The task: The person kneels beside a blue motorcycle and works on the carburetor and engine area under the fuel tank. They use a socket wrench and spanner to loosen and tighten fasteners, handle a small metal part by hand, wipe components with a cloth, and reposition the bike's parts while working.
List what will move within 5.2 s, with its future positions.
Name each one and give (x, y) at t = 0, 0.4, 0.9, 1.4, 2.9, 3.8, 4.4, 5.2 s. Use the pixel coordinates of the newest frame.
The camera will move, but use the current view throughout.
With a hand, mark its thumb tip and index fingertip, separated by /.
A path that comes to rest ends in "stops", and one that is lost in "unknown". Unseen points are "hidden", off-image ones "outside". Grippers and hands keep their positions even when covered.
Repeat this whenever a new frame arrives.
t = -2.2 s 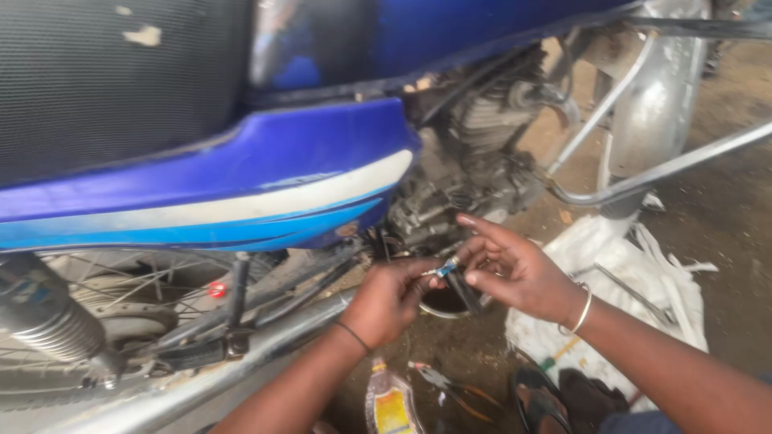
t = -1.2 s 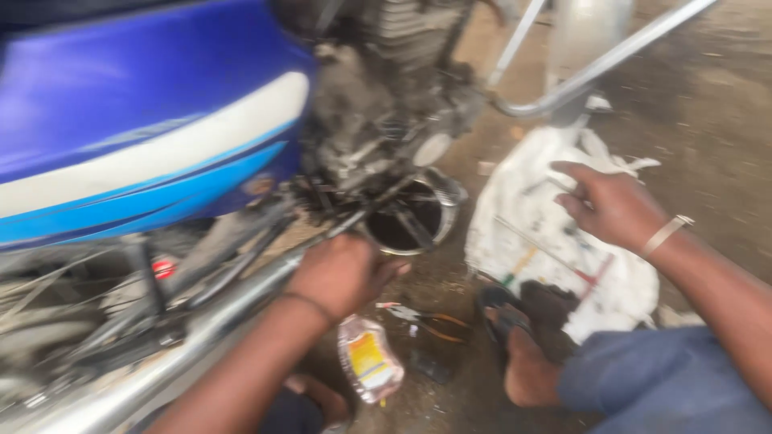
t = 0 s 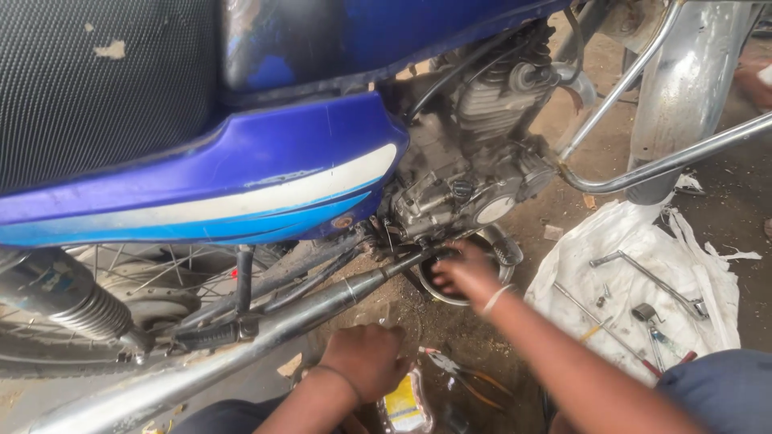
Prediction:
dark brown cloth: hidden hidden hidden (636, 314) (531, 275) (424, 293) (429, 293) (416, 310)
left hand: (409, 367)/(397, 348) (392, 346)/(390, 312) (416, 386)/(419, 338) (425, 353)/(432, 341) (436, 257)/(430, 295) (434, 372)/(425, 365) unknown
right hand: (435, 267)/(442, 244) (501, 350)/(476, 324) (640, 399)/(641, 390) (656, 311)/(638, 288) (614, 257)/(580, 253) (437, 250)/(449, 230) (421, 275)/(444, 240) (418, 261)/(441, 232)

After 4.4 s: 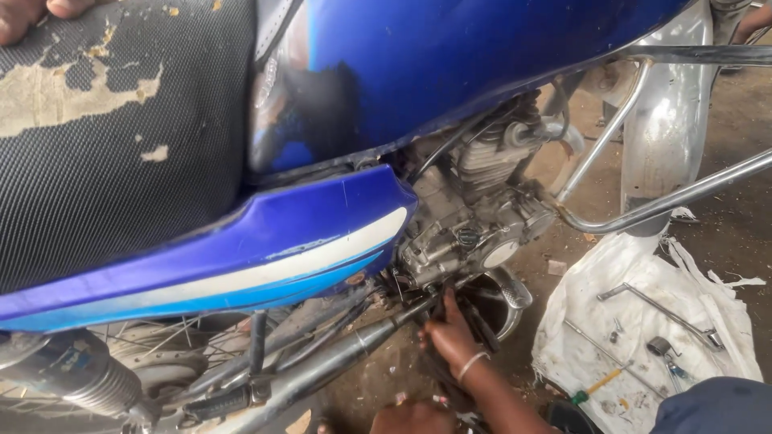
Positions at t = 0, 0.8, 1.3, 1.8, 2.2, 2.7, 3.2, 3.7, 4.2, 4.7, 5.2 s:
dark brown cloth: (439, 352) (428, 362) (435, 357) (444, 355) (438, 341) (441, 329) (434, 336) (432, 330) (438, 315) (439, 316) (437, 324)
right hand: (428, 327)/(447, 289) (424, 313)/(444, 281) (439, 316)/(436, 299) (447, 312)/(437, 310) (438, 312)/(448, 285) (440, 323)/(450, 286) (435, 313)/(448, 285) (439, 302)/(457, 276) (440, 301)/(443, 289) (438, 311)/(449, 285) (433, 308)/(442, 278)

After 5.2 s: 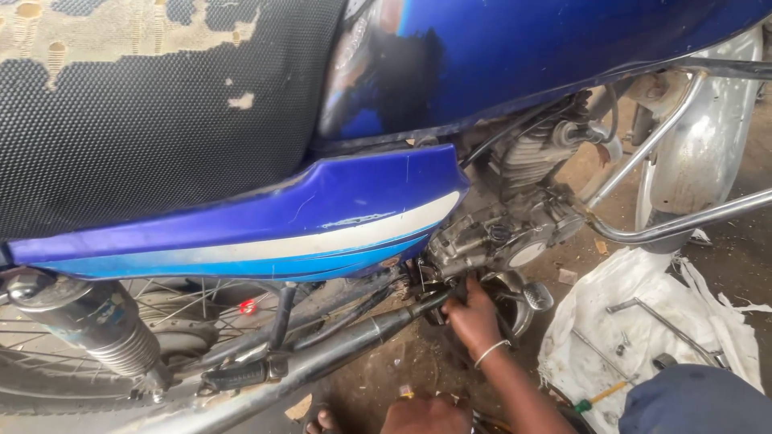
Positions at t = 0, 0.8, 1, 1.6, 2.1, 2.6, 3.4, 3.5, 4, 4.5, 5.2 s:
dark brown cloth: (452, 316) (456, 355) (458, 349) (442, 351) (450, 354) (458, 319) (453, 335) (443, 335) (450, 343) (451, 342) (480, 318)
left hand: (457, 428)/(456, 406) outside/(452, 420) outside/(460, 414) outside/(462, 416) outside/(464, 414) outside/(450, 420) outside/(474, 418) outside/(471, 418) outside/(460, 408) outside/(454, 418) (465, 343)/(445, 291)
right hand: (451, 300)/(461, 272) (455, 311)/(467, 282) (464, 308)/(478, 281) (455, 310)/(476, 280) (453, 314)/(479, 279) (458, 305)/(453, 297) (480, 302)/(473, 296) (473, 299)/(467, 290) (456, 310)/(465, 287) (472, 307)/(469, 293) (550, 326)/(510, 315)

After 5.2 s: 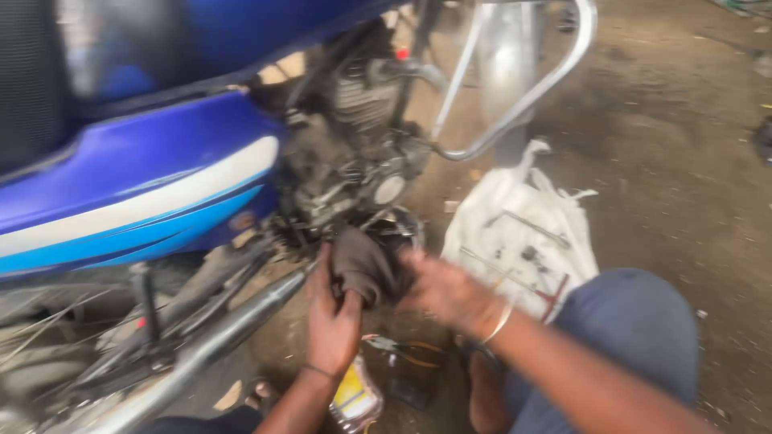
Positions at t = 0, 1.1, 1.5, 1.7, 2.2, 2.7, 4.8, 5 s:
metal kick-start lever: (531, 224) (531, 224) (546, 223) (600, 217) (452, 202) (382, 297) (379, 333) (393, 345)
right hand: (424, 255)/(397, 257) (557, 250)/(562, 248) (557, 247)/(556, 242) (601, 241)/(602, 231) (615, 165)/(596, 195) (541, 219)/(539, 260) (514, 356)/(533, 365) unknown

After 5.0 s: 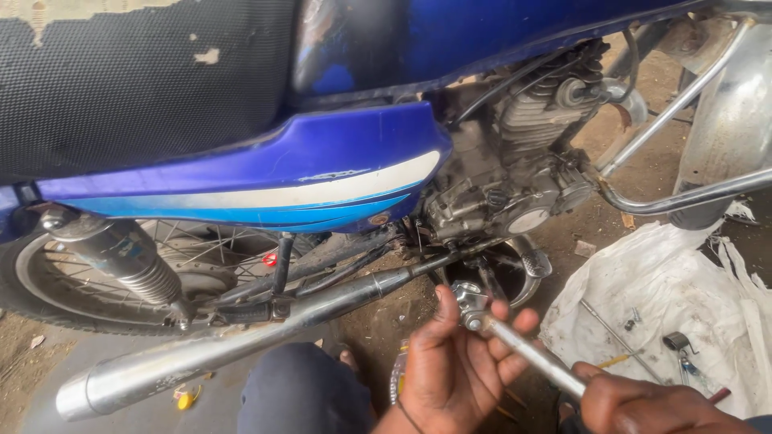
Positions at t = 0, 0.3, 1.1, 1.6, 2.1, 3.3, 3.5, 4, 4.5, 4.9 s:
metal kick-start lever: (549, 364) (543, 364) (502, 235) (491, 217) (491, 211) (485, 204) (486, 199) (506, 197) (500, 195) (500, 192)
left hand: (435, 289)/(486, 311) (449, 296)/(490, 317) (446, 255)/(457, 260) (444, 248)/(450, 253) (451, 255)/(453, 254) (458, 254)/(451, 254) (458, 255)/(450, 257) (442, 240)/(445, 245) (445, 242)/(448, 248) (446, 242)/(448, 251)

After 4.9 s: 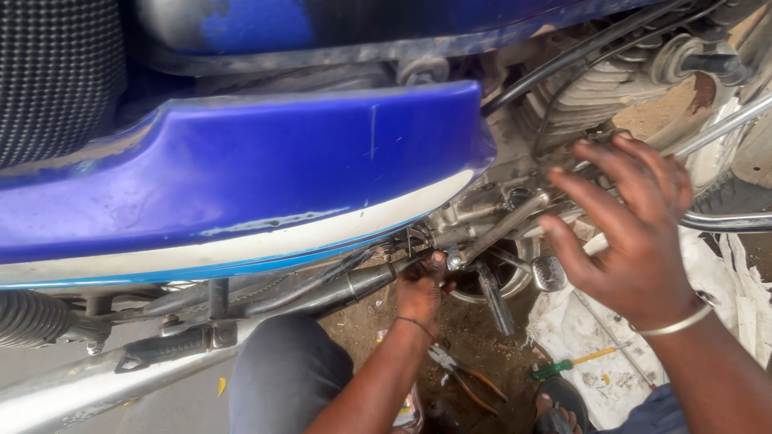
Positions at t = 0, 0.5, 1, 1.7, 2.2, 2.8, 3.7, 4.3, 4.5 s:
metal kick-start lever: (526, 210) (532, 207) (531, 208) (540, 212) (536, 219) (571, 208) (558, 232) (537, 210) (532, 218)
left hand: (441, 256)/(442, 265) (436, 262)/(440, 265) (419, 249)/(432, 258) (432, 246)/(436, 253) (424, 234)/(450, 239) (432, 253)/(461, 246) (457, 271)/(457, 258) (456, 269)/(460, 272) (459, 269)/(457, 274)
right hand: (546, 219)/(553, 184) (571, 224)/(571, 206) (558, 242)/(568, 214) (532, 235)/(548, 187) (530, 230)/(542, 194) (544, 223)/(553, 188) (537, 226)/(559, 198) (526, 226)/(537, 192) (528, 222)/(537, 183)

